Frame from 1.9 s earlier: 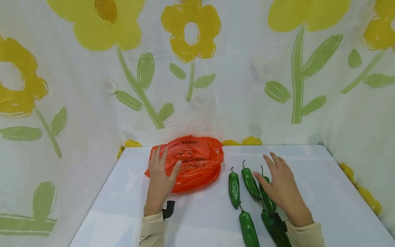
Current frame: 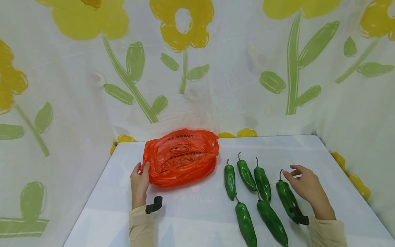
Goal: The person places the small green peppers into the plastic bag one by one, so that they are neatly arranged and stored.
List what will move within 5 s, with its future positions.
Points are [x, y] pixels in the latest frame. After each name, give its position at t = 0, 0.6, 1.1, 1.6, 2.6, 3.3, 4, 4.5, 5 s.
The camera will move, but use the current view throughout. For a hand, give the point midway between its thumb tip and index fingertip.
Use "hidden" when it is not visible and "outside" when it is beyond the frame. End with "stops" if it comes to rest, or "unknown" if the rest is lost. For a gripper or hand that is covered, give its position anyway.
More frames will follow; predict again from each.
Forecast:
green pepper: [288, 199] [288, 199] [287, 200] [287, 200] [283, 191] [275, 184] [258, 175] [247, 170] [232, 162]
left hand: [139, 163] [140, 164] [141, 164] [143, 165] [144, 165] stops
right hand: [287, 170] [285, 180] [283, 187] [283, 188] [282, 177] [276, 170] [258, 160] [246, 154] [231, 148]

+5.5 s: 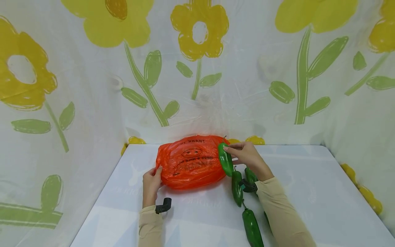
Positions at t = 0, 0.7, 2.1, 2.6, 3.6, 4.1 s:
green pepper: [226, 159] [206, 155] [186, 157] [184, 160] [180, 168] [179, 170]
right hand: [224, 148] [205, 146] [188, 147] [186, 151] [179, 161] [178, 164]

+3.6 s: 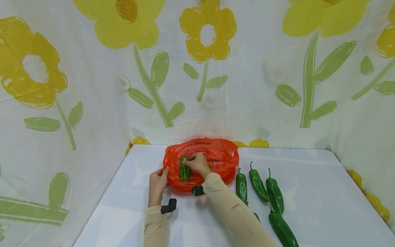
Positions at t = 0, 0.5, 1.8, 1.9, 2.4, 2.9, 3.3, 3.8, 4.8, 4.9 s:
right hand: [183, 162] [182, 165] [183, 165] [185, 164] [183, 153] [190, 149] [212, 147] [253, 154] [280, 165] [280, 165]

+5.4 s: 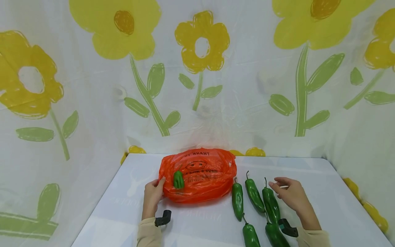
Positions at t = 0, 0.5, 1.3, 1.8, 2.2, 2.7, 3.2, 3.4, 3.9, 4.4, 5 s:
green pepper: [271, 205] [271, 205] [271, 206] [270, 206] [270, 206] [271, 204] [271, 199] [270, 197] [267, 195] [261, 189] [255, 184]
right hand: [272, 182] [270, 188] [270, 197] [269, 200] [270, 200] [271, 197] [271, 193] [270, 191] [268, 189] [263, 183] [256, 178]

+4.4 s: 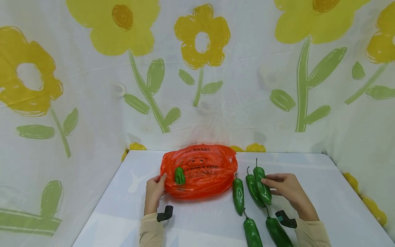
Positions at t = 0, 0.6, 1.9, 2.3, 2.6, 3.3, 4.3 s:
green pepper: [262, 185] [255, 180] [235, 166] [227, 163] [222, 162] [214, 161] [203, 161]
right hand: [264, 179] [256, 174] [235, 161] [228, 158] [222, 157] [214, 156] [203, 157]

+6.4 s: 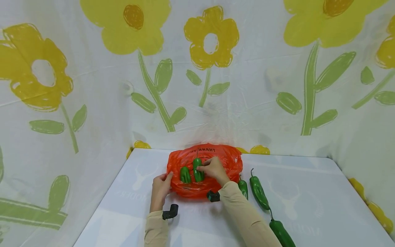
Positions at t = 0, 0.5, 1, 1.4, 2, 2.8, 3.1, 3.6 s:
green pepper: [198, 170] [196, 173] [193, 175] stops
right hand: [197, 168] [195, 174] [193, 175] [191, 176] [191, 177] [196, 164] [205, 158] [235, 159]

